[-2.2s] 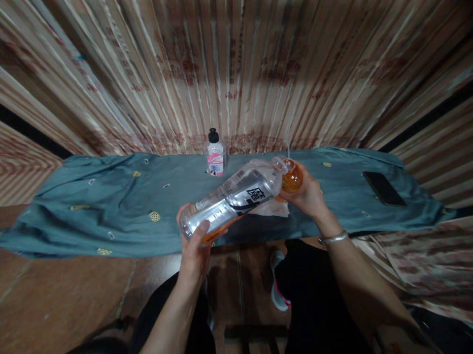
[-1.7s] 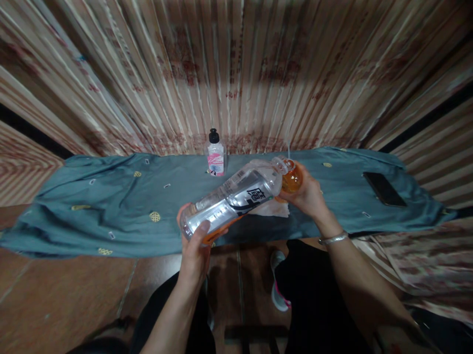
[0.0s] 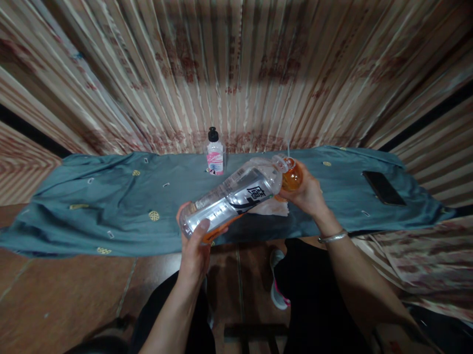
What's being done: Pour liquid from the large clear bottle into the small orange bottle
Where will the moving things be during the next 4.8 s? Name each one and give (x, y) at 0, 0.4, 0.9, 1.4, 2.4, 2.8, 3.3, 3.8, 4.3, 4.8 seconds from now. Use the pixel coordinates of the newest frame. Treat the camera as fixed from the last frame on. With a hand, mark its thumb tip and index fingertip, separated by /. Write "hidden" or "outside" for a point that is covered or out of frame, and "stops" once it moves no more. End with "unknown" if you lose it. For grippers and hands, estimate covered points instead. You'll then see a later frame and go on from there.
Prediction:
left hand: (208, 218)/(190, 205) (208, 218)/(190, 206) (207, 218)/(190, 205) (205, 219)/(184, 202) (204, 219)/(181, 202) (205, 219)/(181, 202) (206, 218)/(181, 202) (206, 218)/(182, 202) (206, 218)/(186, 201) (207, 217)/(187, 201)

